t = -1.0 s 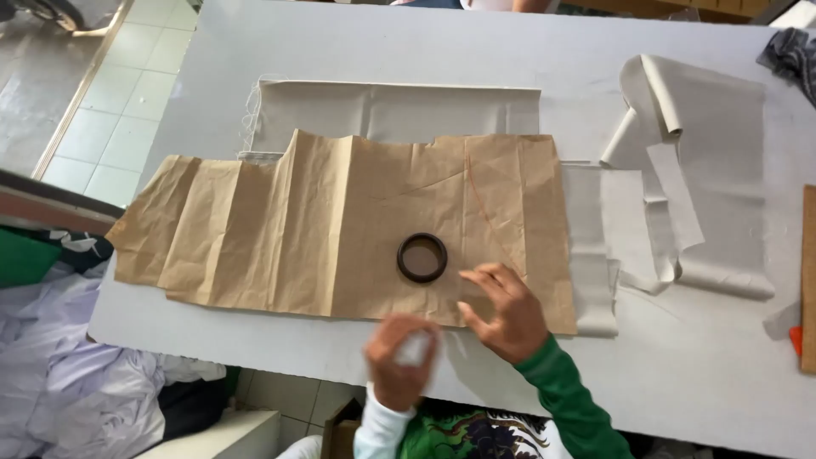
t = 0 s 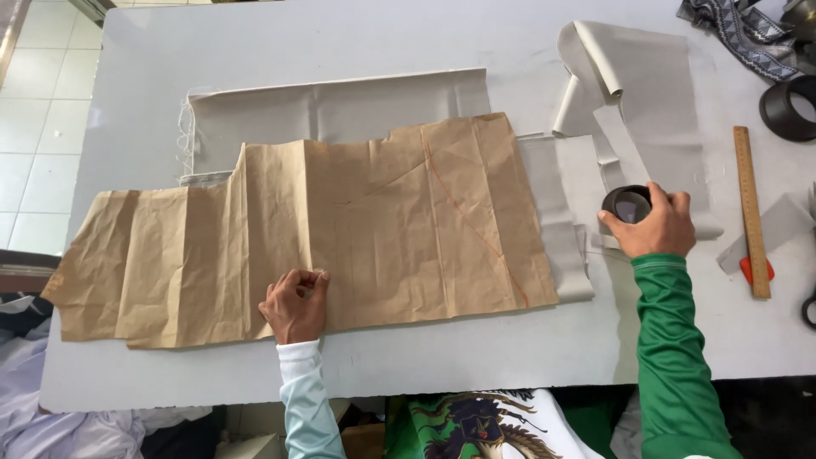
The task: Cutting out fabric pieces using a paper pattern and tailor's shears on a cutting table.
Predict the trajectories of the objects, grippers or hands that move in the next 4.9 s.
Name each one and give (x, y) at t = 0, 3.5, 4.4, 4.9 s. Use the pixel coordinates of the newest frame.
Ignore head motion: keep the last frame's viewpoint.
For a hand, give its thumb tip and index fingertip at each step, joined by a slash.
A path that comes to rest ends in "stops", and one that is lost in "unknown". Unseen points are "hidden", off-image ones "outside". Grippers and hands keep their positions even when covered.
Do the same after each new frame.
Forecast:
brown paper pattern: (325, 236) (701, 157) stops
black tailor's shears: (810, 306) hidden outside outside
left hand: (327, 275)/(318, 287) (520, 325)/(518, 352) (517, 331)/(516, 356) (522, 332)/(519, 357)

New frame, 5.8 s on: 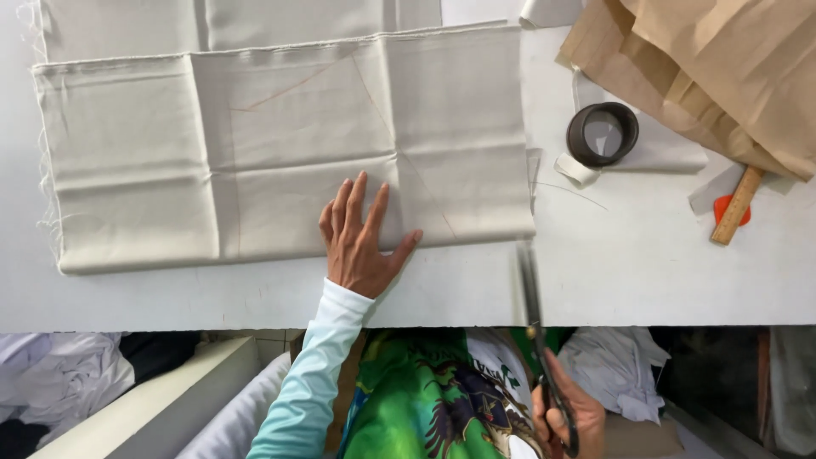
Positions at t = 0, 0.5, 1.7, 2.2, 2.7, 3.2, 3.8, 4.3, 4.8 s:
black tailor's shears: (539, 351) (481, 316) (485, 309) (489, 307) (485, 293) (483, 284) (476, 273) (474, 262) (466, 247)
right hand: (546, 404)/(550, 349) (492, 376)/(495, 329) (492, 366)/(502, 322) (500, 359)/(504, 320) (498, 349)/(502, 303) (500, 340)/(501, 293) (495, 329)/(496, 283) (491, 320)/(494, 274) (489, 303)/(490, 259)

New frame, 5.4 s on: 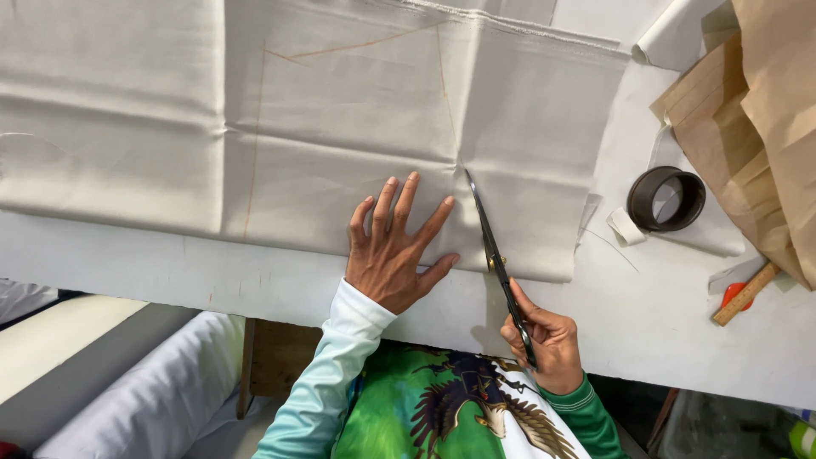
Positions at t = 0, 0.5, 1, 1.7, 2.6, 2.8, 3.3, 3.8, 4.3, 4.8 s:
black tailor's shears: (497, 268) (496, 253) (488, 241) (479, 224) (473, 187) (473, 186) (466, 165) (466, 150) stops
right hand: (506, 330)/(515, 282) (502, 315)/(511, 267) (489, 302)/(501, 255) (475, 287)/(490, 244) (470, 251)/(484, 208) (468, 250)/(484, 207) (460, 227)/(476, 186) (465, 212)/(476, 168) stops

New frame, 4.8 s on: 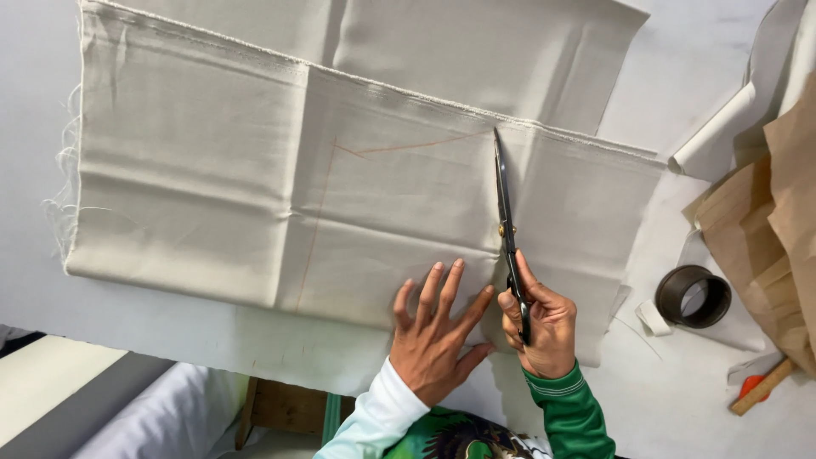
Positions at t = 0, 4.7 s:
black tailor's shears: (509, 236) (545, 121)
left hand: (492, 341)/(490, 285) (494, 284)/(501, 252)
right hand: (504, 297)/(519, 253) (618, 140)/(558, 109)

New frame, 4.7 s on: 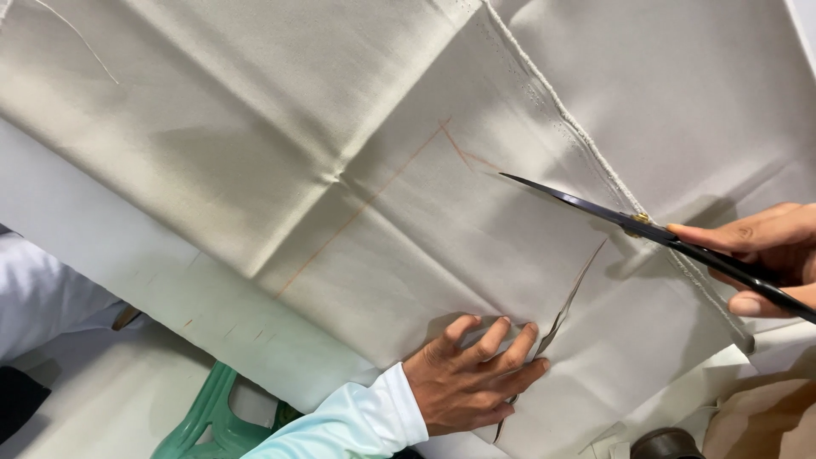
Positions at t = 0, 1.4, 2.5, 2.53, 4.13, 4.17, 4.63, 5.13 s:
black tailor's shears: (650, 231) (623, 214) (570, 263) (568, 262) (542, 258) (541, 256) (659, 336) (512, 451)
left hand: (502, 380)/(536, 359) (496, 378)/(525, 358) (499, 395)/(525, 360) (498, 393)/(525, 360) (496, 390)/(519, 359) (495, 389)/(520, 359) (498, 402)/(521, 373) (335, 294)/(333, 280)
right hand: (721, 306)/(674, 228) (689, 286)/(646, 209) (611, 351)/(597, 270) (606, 353)/(595, 272) (570, 346)/(563, 270) (570, 346)/(563, 269) (702, 380)/(661, 338) outside

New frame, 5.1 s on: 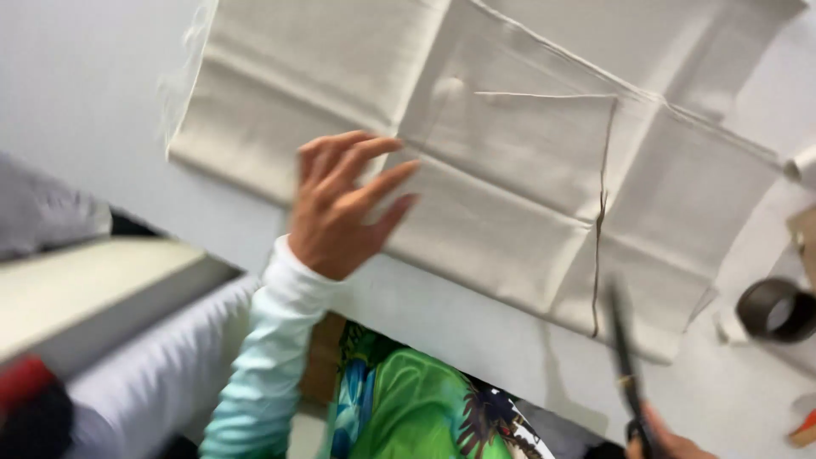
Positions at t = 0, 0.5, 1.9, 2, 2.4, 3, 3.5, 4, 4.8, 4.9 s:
black tailor's shears: (630, 382) (378, 367) (358, 293) (359, 295) (368, 261) (385, 249) (393, 217) (406, 200) (413, 194) (414, 192)
left hand: (418, 188)/(415, 167) (360, 237)/(363, 213) (343, 207)/(355, 217) (342, 207)/(354, 217) (339, 210)/(349, 215) (338, 214)/(347, 212) (335, 210)/(341, 211) (333, 215)/(340, 212) stops
right hand: (647, 430)/(639, 401) (363, 431)/(387, 384) (313, 348)/(359, 315) (311, 350)/(361, 319) (323, 311)/(364, 275) (341, 297)/(383, 267) (350, 268)/(392, 239) (374, 255)/(401, 226) (377, 247)/(410, 219) (379, 245)/(412, 217)

